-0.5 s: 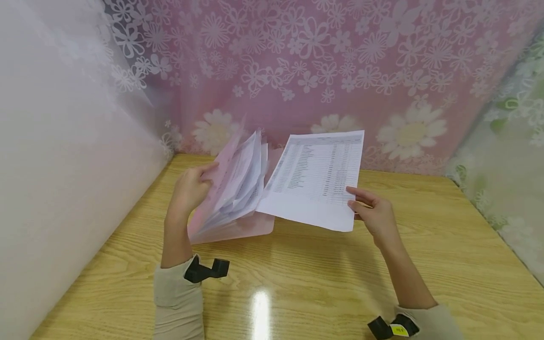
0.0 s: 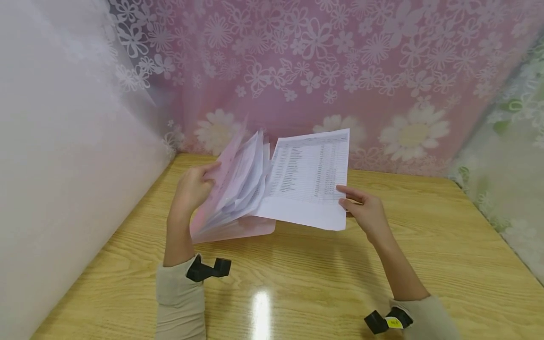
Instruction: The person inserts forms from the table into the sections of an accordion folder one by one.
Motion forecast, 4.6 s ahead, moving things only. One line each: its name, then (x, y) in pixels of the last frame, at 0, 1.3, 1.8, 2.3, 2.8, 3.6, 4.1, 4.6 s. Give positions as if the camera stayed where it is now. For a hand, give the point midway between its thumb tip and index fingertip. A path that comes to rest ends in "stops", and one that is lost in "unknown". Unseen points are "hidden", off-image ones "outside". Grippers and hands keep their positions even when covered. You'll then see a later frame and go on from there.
white printed form: (304, 179) (286, 180) (281, 182) (271, 184) (266, 188) (263, 194) (261, 196) hidden
right hand: (344, 193) (327, 188) (325, 189) (310, 188) (297, 189) (280, 195) (276, 195) (272, 199)

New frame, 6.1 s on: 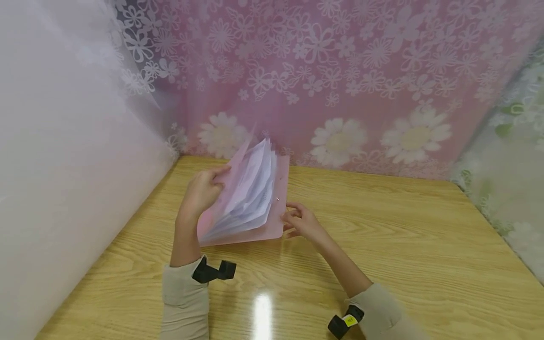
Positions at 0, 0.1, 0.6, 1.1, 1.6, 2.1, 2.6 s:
left hand: (231, 175) (231, 175) (244, 178) (261, 191) (276, 209) (286, 235) (283, 234)
right hand: (289, 209) (287, 214) (290, 221) (290, 226) stops

